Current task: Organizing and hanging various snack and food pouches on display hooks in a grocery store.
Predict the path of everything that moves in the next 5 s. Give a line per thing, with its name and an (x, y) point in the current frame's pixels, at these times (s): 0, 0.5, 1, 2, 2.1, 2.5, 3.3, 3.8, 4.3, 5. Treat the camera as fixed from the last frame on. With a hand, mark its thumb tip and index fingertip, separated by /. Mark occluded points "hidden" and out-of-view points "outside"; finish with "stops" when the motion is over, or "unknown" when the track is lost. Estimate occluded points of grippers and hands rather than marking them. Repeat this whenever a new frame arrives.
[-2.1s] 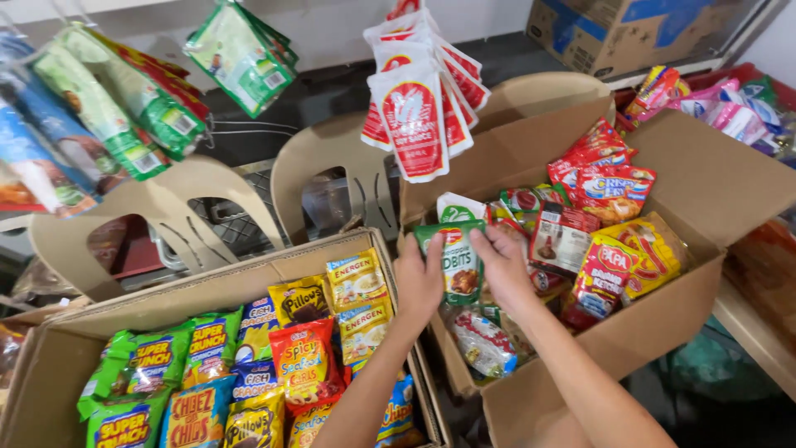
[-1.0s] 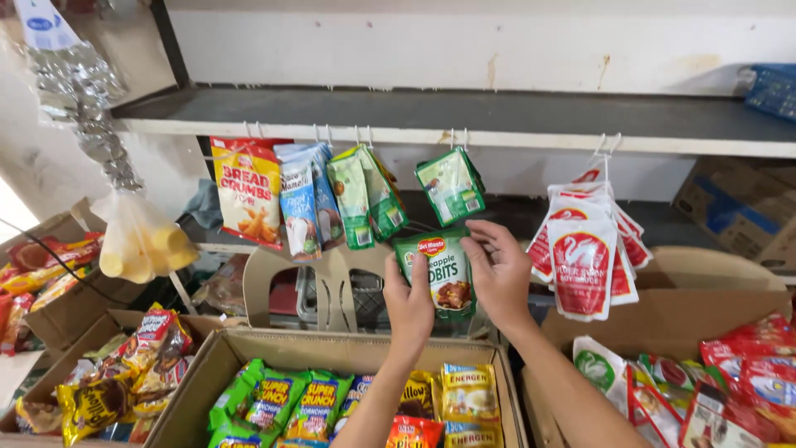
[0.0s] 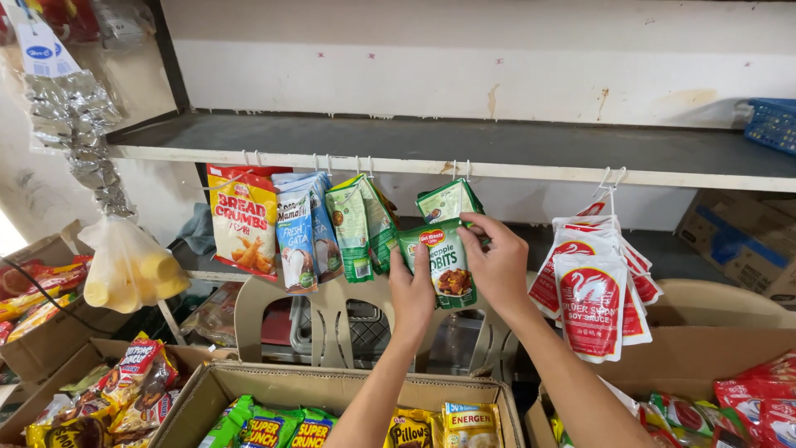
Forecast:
green Del Monte pineapple tidbits pouch: (442, 264) (444, 224) (445, 211) (455, 216) stops
red Jolly whole mushrooms pouch: outside outside outside outside outside outside outside outside outside (557, 413)
left hand: (420, 245)/(418, 241) (452, 271)/(455, 241) (453, 269)/(467, 227) (622, 443)/(638, 433) outside outside outside outside/(681, 441) outside (545, 405)/(553, 411)
right hand: (462, 230)/(465, 215) (461, 211)/(460, 192) (464, 208)/(466, 178) (669, 409)/(659, 394) (705, 432)/(694, 419) outside outside outside outside/(719, 427) (592, 391)/(578, 384)

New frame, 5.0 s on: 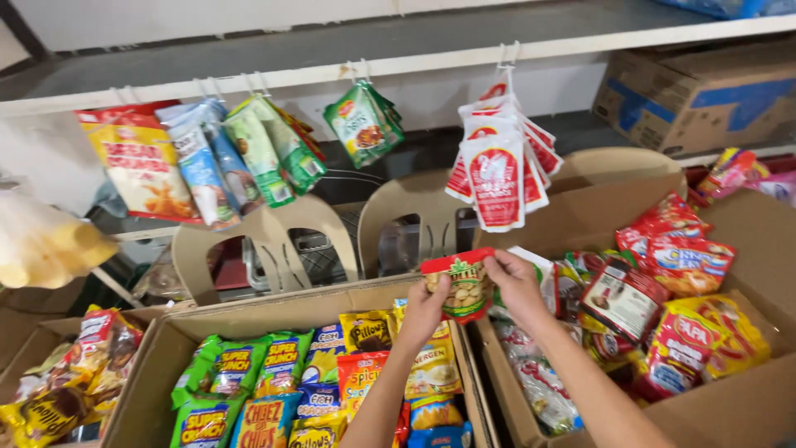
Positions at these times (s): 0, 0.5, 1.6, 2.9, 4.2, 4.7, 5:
red Jolly whole mushrooms pouch: (460, 284) (374, 265) (325, 172) (346, 124) (294, 145) stops
green and white Silver Swan vinegar pouch: (537, 274) (537, 274) (537, 274) (537, 274) (537, 274) (537, 274) (521, 274)
dark red and white sauce pouch: (622, 301) (622, 301) (622, 301) (622, 301) (622, 301) (622, 301) (598, 317)
bunch of green pouches on a hook: (386, 118) (386, 118) (386, 118) (386, 118) (318, 116) (328, 119) (328, 119)
left hand: (448, 279)/(458, 283) (358, 250)/(355, 243) (325, 153)/(296, 137) (351, 137)/(321, 103) (286, 160)/(273, 134) (411, 255)/(410, 236) (510, 288)/(517, 270)
right hand: (486, 259)/(477, 257) (395, 244)/(396, 223) (338, 135)/(340, 116) (356, 95)/(368, 80) (324, 149)/(324, 121) (480, 261)/(474, 242) (570, 262)/(562, 252)

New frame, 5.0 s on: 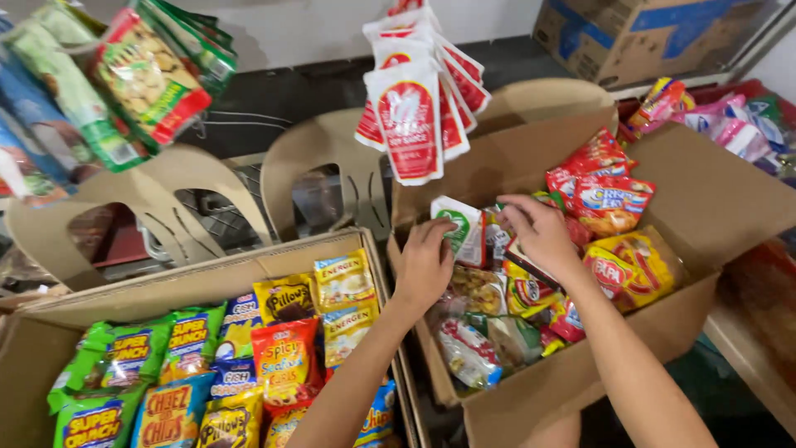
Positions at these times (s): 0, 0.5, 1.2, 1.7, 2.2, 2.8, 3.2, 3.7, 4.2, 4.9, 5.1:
red Jolly sliced mushrooms pouch: hidden hidden (512, 234) (478, 240) (366, 245) (151, 158) (124, 121) (147, 118) (131, 77) (138, 80) (146, 84)
green and white Silver Swan vinegar pouch: (458, 229) (477, 225) (463, 226) (449, 222) stops
dark red and white sauce pouch: (537, 259) (558, 246) (562, 247) stops
left hand: (446, 246)/(452, 225) (470, 268)/(469, 226) (457, 261)/(455, 224) (478, 246)/(463, 224) (352, 249)/(308, 223) (154, 166)/(64, 120) (129, 129)/(34, 84) (147, 122)/(75, 83) (152, 112)/(87, 71) (187, 126)/(123, 74) (190, 137)/(129, 99)
right hand: (508, 210)/(501, 200) (522, 243)/(520, 224) (536, 209)/(537, 212) (504, 214)/(499, 214) (390, 222)/(387, 214) (142, 116)/(141, 92) (91, 77)/(60, 27) (108, 74)/(86, 33) (126, 42)/(107, 13) (177, 99)/(144, 61) (261, 174)/(249, 161)

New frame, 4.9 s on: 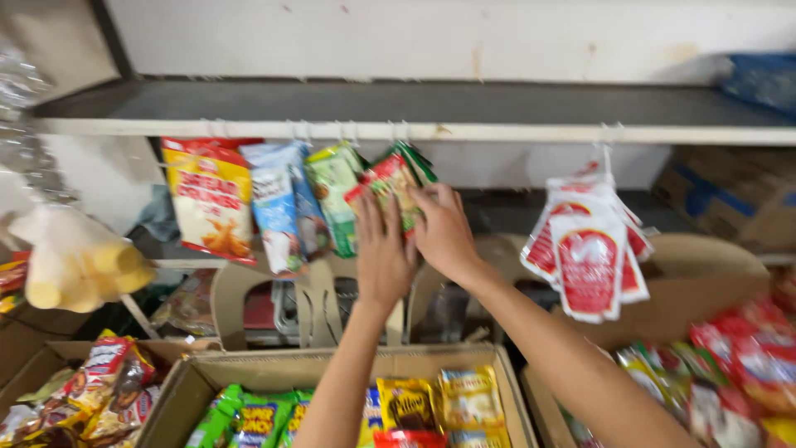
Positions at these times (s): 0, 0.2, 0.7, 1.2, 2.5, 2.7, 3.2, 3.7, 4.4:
red Jolly sliced mushrooms pouch: (388, 197) (395, 201) (396, 215) stops
green and white Silver Swan vinegar pouch: (621, 369) (621, 369) (621, 369) (623, 369) (630, 386) (629, 398) (533, 411) outside outside
left hand: (416, 236)/(390, 194) (418, 245)/(392, 213) (564, 354)/(548, 324) (645, 435)/(644, 410) (635, 414)/(604, 369) (626, 395)/(616, 377) (500, 374)/(512, 394) outside outside
right hand: (419, 216)/(410, 188) (470, 287)/(463, 275) (654, 381)/(645, 371) (655, 422)/(653, 416) (661, 360)/(651, 360) (659, 369)/(647, 366) outside/(538, 404) outside outside

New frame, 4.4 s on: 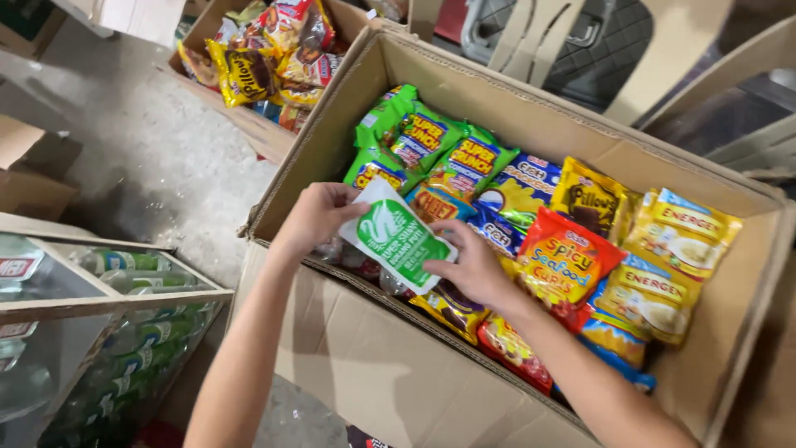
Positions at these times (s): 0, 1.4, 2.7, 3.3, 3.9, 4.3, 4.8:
green and white Silver Swan vinegar pouch: (396, 234) (354, 257) (349, 250) stops
left hand: (367, 204)/(367, 203) (348, 265)/(337, 213) outside outside outside outside outside
right hand: (423, 269)/(428, 231) (362, 283)/(351, 256) outside outside outside outside outside

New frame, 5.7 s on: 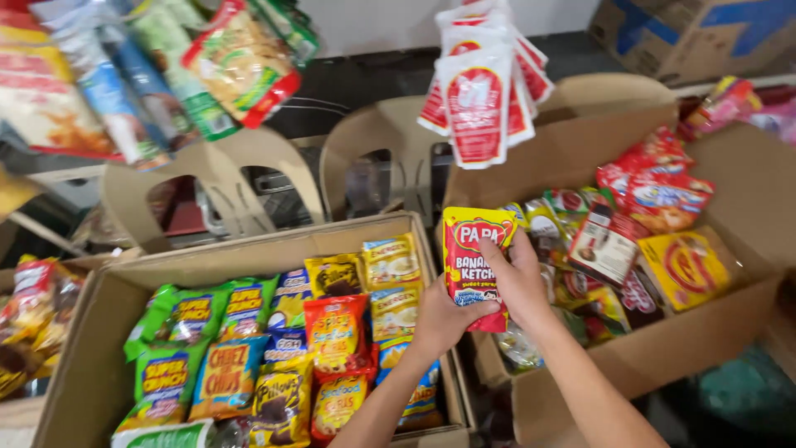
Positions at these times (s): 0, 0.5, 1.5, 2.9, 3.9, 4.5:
Papa banana ketchup pouch: (479, 265) (559, 275) hidden hidden hidden (515, 261)
white wire display hook: (303, 103) (303, 103) hidden hidden (324, 122) (352, 196)
left hand: (494, 307)/(482, 280) (566, 335)/(561, 289) (464, 265)/(466, 255) (345, 128)/(331, 110) (341, 139)/(310, 112) (366, 188)/(350, 162)
right hand: (484, 238)/(487, 223) (571, 246)/(570, 234) (518, 232)/(526, 214) (323, 129)/(325, 122) (347, 140)/(351, 136) (380, 261)/(389, 251)

